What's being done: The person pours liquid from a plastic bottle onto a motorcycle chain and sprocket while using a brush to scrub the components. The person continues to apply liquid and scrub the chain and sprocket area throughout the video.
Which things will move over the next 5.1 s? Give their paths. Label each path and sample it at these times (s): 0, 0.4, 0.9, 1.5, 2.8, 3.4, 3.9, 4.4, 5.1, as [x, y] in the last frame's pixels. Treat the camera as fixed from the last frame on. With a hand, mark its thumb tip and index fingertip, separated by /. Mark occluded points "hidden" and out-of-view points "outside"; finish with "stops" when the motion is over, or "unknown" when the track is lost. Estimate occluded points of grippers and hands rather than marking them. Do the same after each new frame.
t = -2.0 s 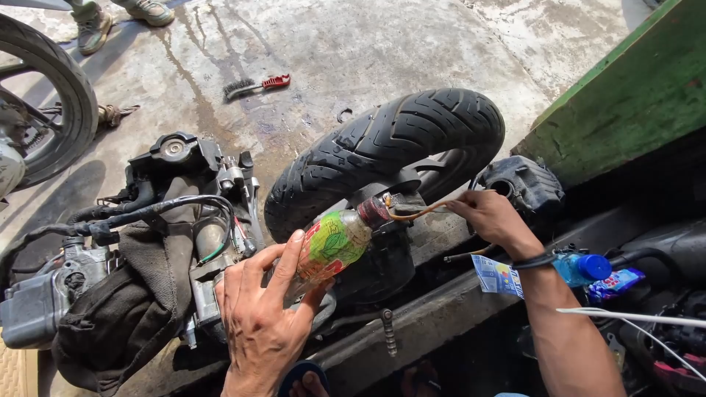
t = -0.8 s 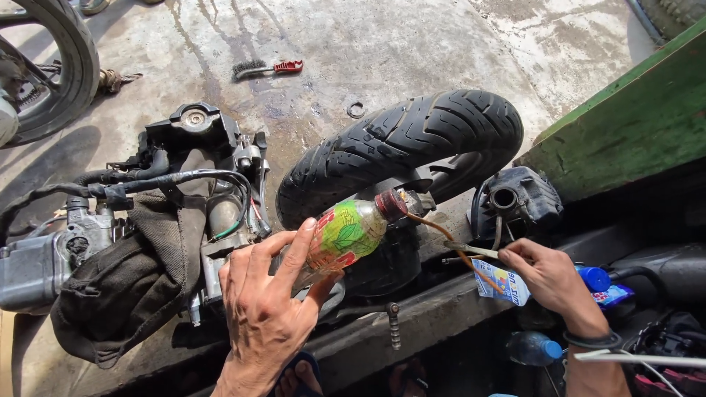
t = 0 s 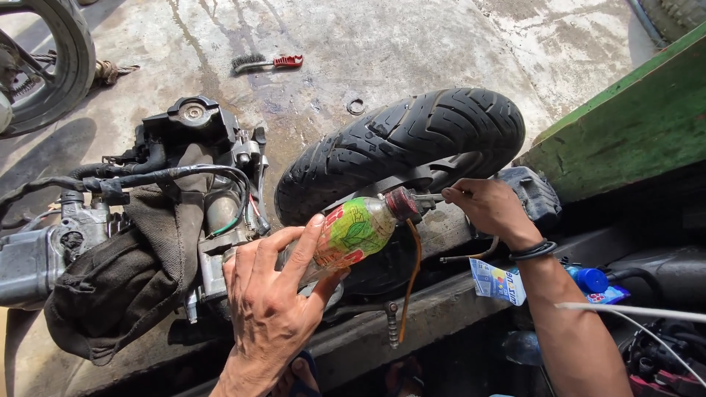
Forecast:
plastic bottle with green label: [352, 234] [343, 231] [339, 228] [335, 231] [333, 230] [336, 231] [335, 232] [338, 232] [346, 234]
white toothbrush: [434, 197] [428, 193] [409, 194] [407, 189] [405, 191] [418, 196] [407, 198] [411, 198] [429, 207]
left hand: [346, 265]/[317, 219] [338, 263]/[308, 217] [334, 261]/[304, 216] [330, 263]/[298, 216] [327, 262]/[296, 217] [330, 262]/[300, 217] [328, 269]/[296, 221] [330, 265]/[302, 219] [337, 268]/[310, 221]
right hand: [445, 191]/[450, 201] [444, 187]/[452, 201] [414, 185]/[432, 200] [416, 180]/[435, 194] [404, 183]/[417, 171] [424, 192]/[437, 189] [409, 194]/[439, 211] [419, 191]/[426, 199] [447, 205]/[460, 216]

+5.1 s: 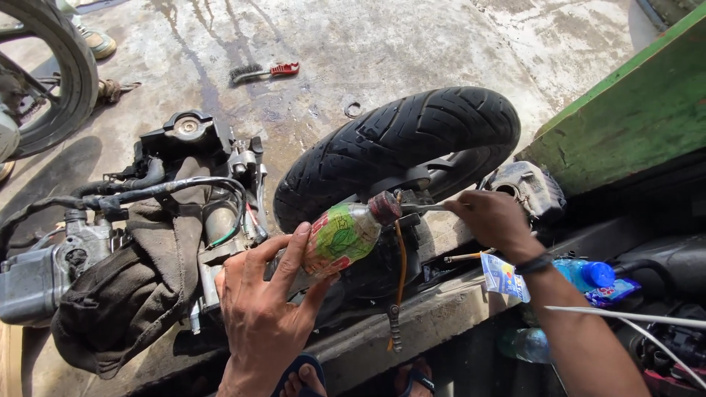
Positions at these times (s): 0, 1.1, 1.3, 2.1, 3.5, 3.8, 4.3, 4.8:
plastic bottle with green label: [339, 239] [345, 242] [344, 240] [350, 248] [366, 298] [369, 284] [262, 366] outside
white toothbrush: [428, 207] [419, 209] [415, 206] [435, 209] [412, 227] [410, 235] [480, 198] [354, 197]
left hand: [332, 274]/[302, 228] [339, 279]/[307, 230] [336, 279]/[305, 232] [343, 278]/[315, 235] [367, 329]/[342, 283] [373, 327]/[342, 266] outside/[250, 364] outside
right hand: [445, 204]/[460, 214] [435, 208]/[460, 226] [429, 206]/[448, 216] [449, 214]/[464, 240] [419, 241]/[411, 262] [416, 247]/[414, 270] [490, 233]/[484, 251] [405, 223]/[384, 212]

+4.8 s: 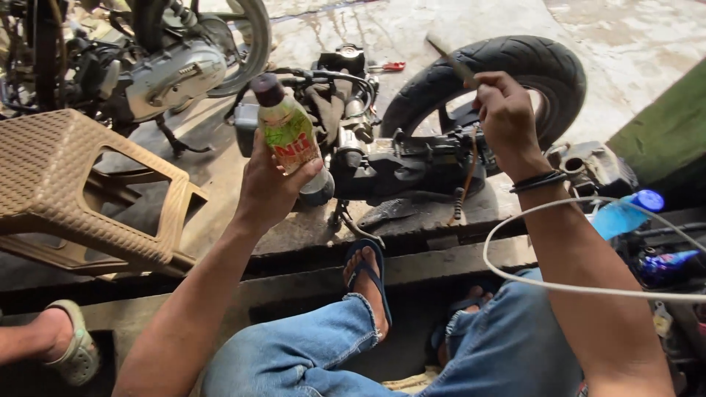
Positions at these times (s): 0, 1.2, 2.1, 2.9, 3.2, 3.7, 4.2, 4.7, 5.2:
plastic bottle with green label: [290, 137] [317, 161] [325, 160] [323, 152] [319, 150] [321, 150] [315, 147] stops
white toothbrush: [455, 64] [411, 86] [391, 103] [362, 109] [350, 113] [347, 113] [349, 109] [348, 113] [357, 110]
left hand: [326, 161]/[287, 127] [329, 180]/[306, 164] [333, 180]/[306, 158] [324, 180]/[302, 140] [322, 177]/[297, 140] [328, 179]/[299, 146] [328, 169]/[294, 148] [331, 173]/[297, 150] [335, 166]/[302, 143]
right hand: [484, 85]/[471, 80] [423, 89]/[420, 90] [395, 100]/[392, 98] [365, 117]/[366, 113] [354, 114]/[354, 111] [353, 117]/[354, 111] [351, 114]/[353, 110] [354, 115]/[356, 115] [358, 116]/[366, 113]

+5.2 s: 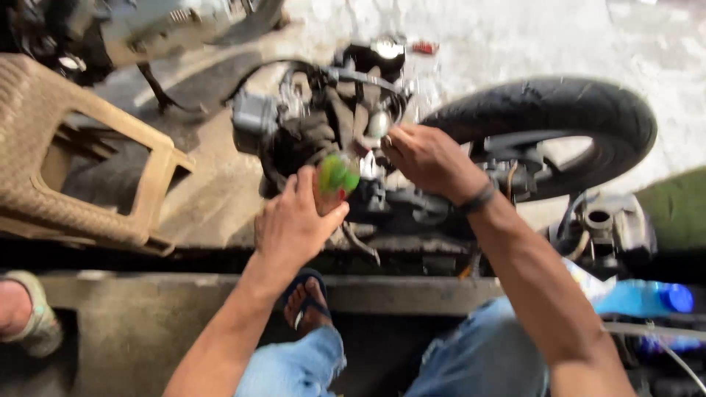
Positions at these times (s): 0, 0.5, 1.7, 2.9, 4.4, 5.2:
white toothbrush: [385, 142] [385, 123] [369, 142] [367, 146] [368, 149] [371, 151]
left hand: [348, 212]/[313, 175] [344, 212]/[312, 178] [341, 208]/[307, 176] [342, 207]/[303, 174] [318, 204]/[311, 178] [329, 219]/[300, 179]
right hand: [385, 150]/[396, 147] [384, 131]/[391, 130] [369, 156]/[379, 153] [367, 159]/[381, 162] [365, 163]/[384, 162] [370, 167]/[387, 166]

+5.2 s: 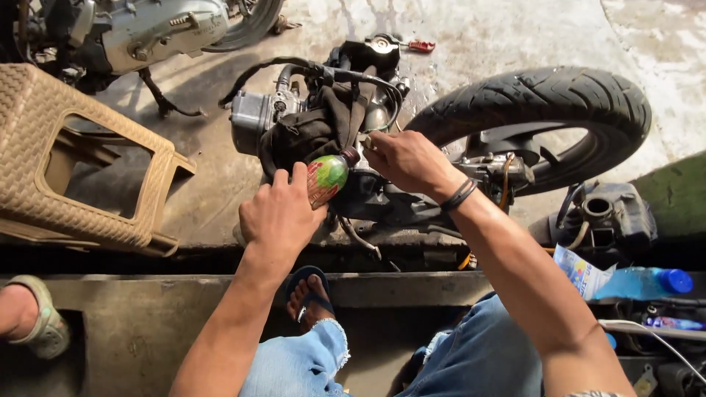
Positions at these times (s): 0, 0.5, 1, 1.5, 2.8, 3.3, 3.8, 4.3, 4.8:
plastic bottle with green label: [324, 179] [326, 177] [330, 179] [331, 182] [333, 191] [348, 190] stops
white toothbrush: [366, 141] [369, 143] [425, 145] [414, 150] [435, 163] [431, 167] stops
left hand: [327, 210]/[298, 171] [331, 207]/[300, 169] [345, 207]/[305, 173] [346, 210]/[307, 175] [350, 218]/[311, 181] [357, 221]/[327, 179] [348, 228]/[328, 179] [357, 222]/[329, 177] [354, 220]/[330, 177]
right hand: [366, 157]/[384, 156] [370, 159]/[381, 156] [442, 125]/[437, 133] [426, 131]/[422, 138] [454, 148]/[453, 154] [454, 152]/[452, 155] [457, 155]/[453, 160] stops

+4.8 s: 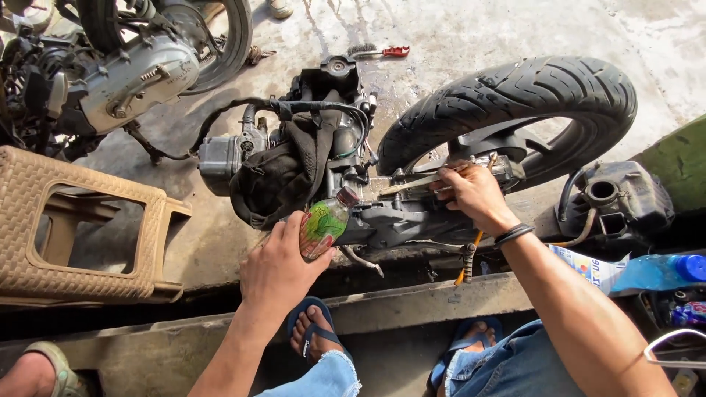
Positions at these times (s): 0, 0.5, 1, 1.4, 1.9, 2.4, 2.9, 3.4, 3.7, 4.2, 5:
plastic bottle with green label: [323, 225] [324, 224] [319, 224] [322, 227] [318, 228] [321, 229] [323, 231] [323, 229] [325, 230] [319, 230] [310, 214]
white toothbrush: [414, 183] [407, 178] [414, 181] [401, 183] [387, 193] [386, 196] [382, 187] [383, 188] [385, 191] [384, 187] [398, 163]
right hand: [436, 169]/[434, 171] [434, 167]/[428, 167] [436, 170]/[433, 170] [421, 195]/[411, 186] [419, 226]/[402, 209] [411, 224]/[404, 212] [406, 214]/[393, 198] [405, 217]/[392, 202] [411, 220]/[395, 205] [404, 216]/[393, 202] [418, 187]/[404, 172]

